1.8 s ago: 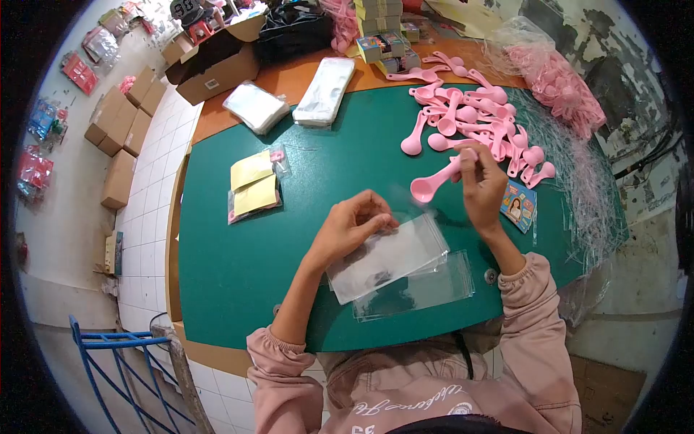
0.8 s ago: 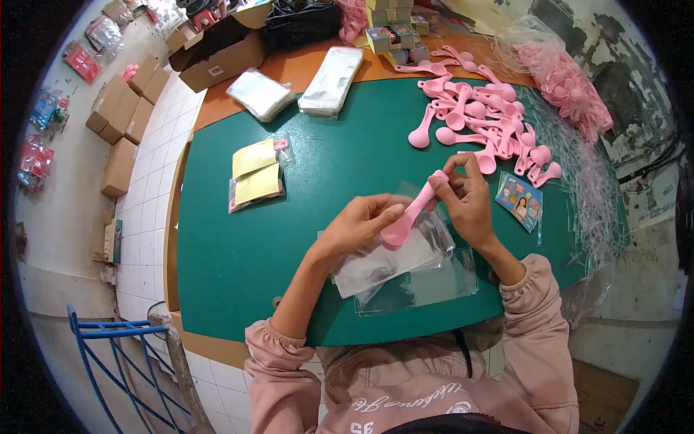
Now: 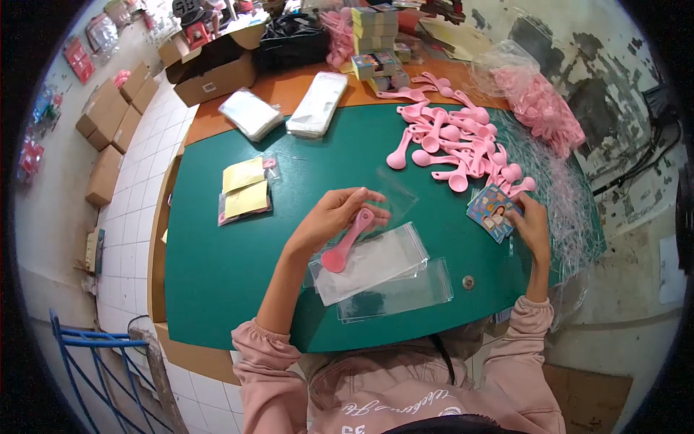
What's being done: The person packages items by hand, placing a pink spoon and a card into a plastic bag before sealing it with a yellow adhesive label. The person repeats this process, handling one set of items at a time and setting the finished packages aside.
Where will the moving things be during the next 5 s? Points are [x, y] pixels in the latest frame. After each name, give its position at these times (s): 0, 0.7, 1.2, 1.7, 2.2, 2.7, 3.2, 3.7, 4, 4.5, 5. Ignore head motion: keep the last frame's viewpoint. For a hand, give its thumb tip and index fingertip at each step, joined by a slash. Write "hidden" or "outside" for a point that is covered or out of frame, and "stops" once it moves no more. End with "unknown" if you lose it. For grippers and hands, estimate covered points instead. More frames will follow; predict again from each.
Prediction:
pink plastic spoon: [348, 241] [352, 238] [347, 247] [360, 213] [368, 203] [375, 217] [378, 219] [375, 214] [378, 201] [355, 240] [351, 242]
clear plastic bag: [363, 222] [370, 229] [365, 236] [373, 209] [378, 200] [387, 216] [386, 216] [385, 210] [387, 198] [342, 232] [346, 227]
picture card with yellow back: [493, 213] [423, 202] [371, 225] [372, 197] [369, 189] [376, 202] [374, 206] [372, 200] [377, 189] [332, 215] [341, 210]
left hand: [365, 187]/[381, 201] [384, 203]/[386, 214] [378, 210]/[371, 173] [344, 207]/[346, 175] [340, 197]/[345, 187] [346, 215]/[352, 209] [349, 225]/[354, 216] [341, 208]/[345, 195] [320, 184]/[321, 181] [338, 260]/[342, 242] [339, 280]/[327, 252]
right hand: [507, 215]/[512, 203] [438, 190]/[427, 170] [389, 219]/[387, 210] [390, 200]/[388, 196] [387, 197]/[398, 200] [396, 206]/[396, 204] [394, 203]/[401, 204] [395, 201]/[403, 201] [399, 192]/[402, 191] [370, 240]/[370, 206] [367, 259]/[361, 240]

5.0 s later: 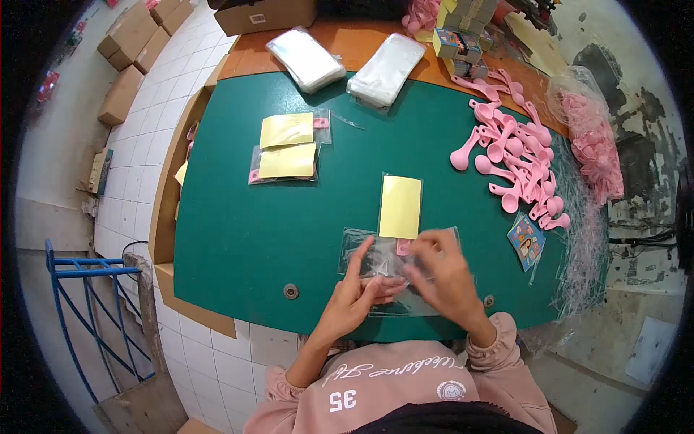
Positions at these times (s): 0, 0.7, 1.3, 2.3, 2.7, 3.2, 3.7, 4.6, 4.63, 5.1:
pink plastic spoon: [403, 245] [405, 252] [410, 250] [422, 268] [421, 267] [331, 170] stops
clear plastic bag: [398, 224] [397, 231] [401, 229] [410, 240] [407, 238] [311, 150] stops
picture card with yellow back: [400, 207] [398, 215] [399, 213] [408, 232] [406, 231] [307, 144] stops
pink plastic spoon: [466, 149] [466, 149] [466, 149] [466, 149] [466, 149] [466, 152] [469, 159] [487, 214] [490, 212] [464, 237]
left hand: [379, 278]/[370, 242] [378, 275]/[368, 234] [395, 279]/[405, 273] [396, 281]/[389, 276] [392, 273]/[388, 262] [293, 181]/[287, 156] [425, 242]/[433, 223] [435, 240]/[434, 226] [435, 240]/[434, 226] [434, 243]/[439, 223]
right hand: [413, 266]/[414, 246] [405, 303]/[407, 292] [430, 285]/[435, 252] [431, 267]/[433, 266] [432, 264]/[432, 252] [483, 160]/[472, 144] [483, 159]/[480, 149] [501, 232]/[503, 215] [503, 230]/[503, 215] [489, 235]/[491, 218]

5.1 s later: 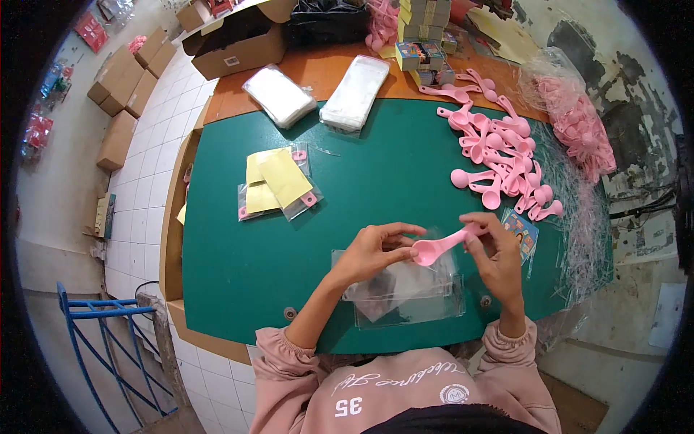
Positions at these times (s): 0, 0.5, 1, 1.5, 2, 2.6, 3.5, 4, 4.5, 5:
pink plastic spoon: [446, 243] [422, 256] [386, 275] [391, 276] [407, 289] [406, 277] [404, 261] [402, 269] [400, 277] [403, 271]
clear plastic bag: [403, 276] [404, 268] [404, 259] [407, 265] [417, 276] [417, 269] [387, 248] [387, 258] stops
picture card with yellow back: [522, 233] [522, 233] [517, 235] [480, 240] [426, 266] [423, 261] [383, 232] [383, 239] stops
left hand: [415, 253]/[419, 233] [417, 252]/[425, 262] [411, 237]/[427, 244] [419, 242]/[432, 247] [429, 262]/[435, 232] [386, 276]/[392, 227] [375, 295]/[364, 261] [375, 301]/[368, 271] [377, 298]/[360, 262] [381, 299]/[394, 299]
right hand: [467, 238]/[467, 220] [466, 244]/[458, 234] [526, 241]/[535, 227] [504, 237]/[501, 220] [439, 271]/[434, 248] [445, 267]/[449, 260] [403, 313]/[400, 290] [392, 317]/[396, 306] [408, 337]/[410, 327] [467, 282]/[472, 242]

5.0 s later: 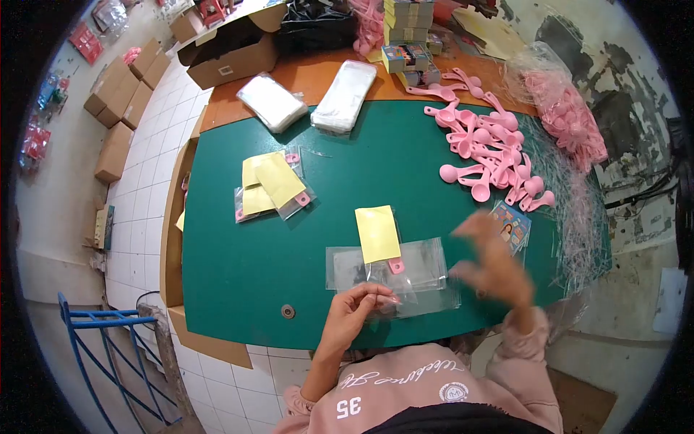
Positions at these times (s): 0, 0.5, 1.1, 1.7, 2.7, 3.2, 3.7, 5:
pink plastic spoon: [396, 265] [402, 281] [404, 284] [326, 229] hidden hidden hidden hidden
clear plastic bag: [382, 250] [386, 260] [384, 260] [304, 202] hidden hidden hidden hidden
picture card with yellow back: [377, 233] [382, 250] [381, 251] [299, 195] hidden hidden hidden hidden
pink plastic spoon: [461, 171] [461, 171] [461, 171] [461, 171] [474, 172] [446, 193] [463, 250] [445, 232]
clear plastic bag: [407, 266] [407, 266] [407, 266] [407, 266] [407, 266] [407, 266] [410, 267] [390, 259]
left hand: [375, 293]/[389, 292] [378, 302]/[377, 292] [376, 290]/[368, 285] [297, 244]/[282, 211] [189, 220]/[178, 203] [379, 252]/[373, 234] [415, 249]/[417, 230] [409, 245]/[407, 220]
right hand: [459, 272]/[462, 232] [409, 297]/[411, 283] [410, 274]/[414, 271] [465, 196]/[460, 183] [488, 184]/[483, 170] [472, 214]/[459, 198] [490, 234]/[488, 223] [478, 219]/[488, 210]

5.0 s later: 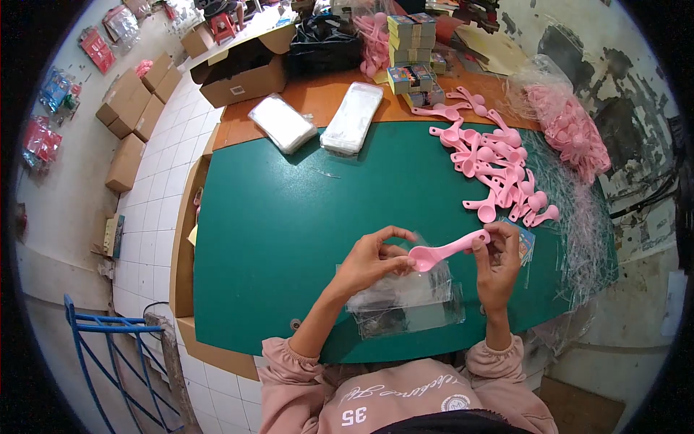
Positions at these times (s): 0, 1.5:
pink plastic spoon: [448, 250] [393, 289]
clear plastic bag: [396, 276] [411, 277]
picture card with yellow back: [524, 243] [505, 238]
left hand: [413, 262]/[412, 239] [415, 258]/[425, 269]
right hand: [479, 237]/[488, 227] [522, 239]/[526, 229]

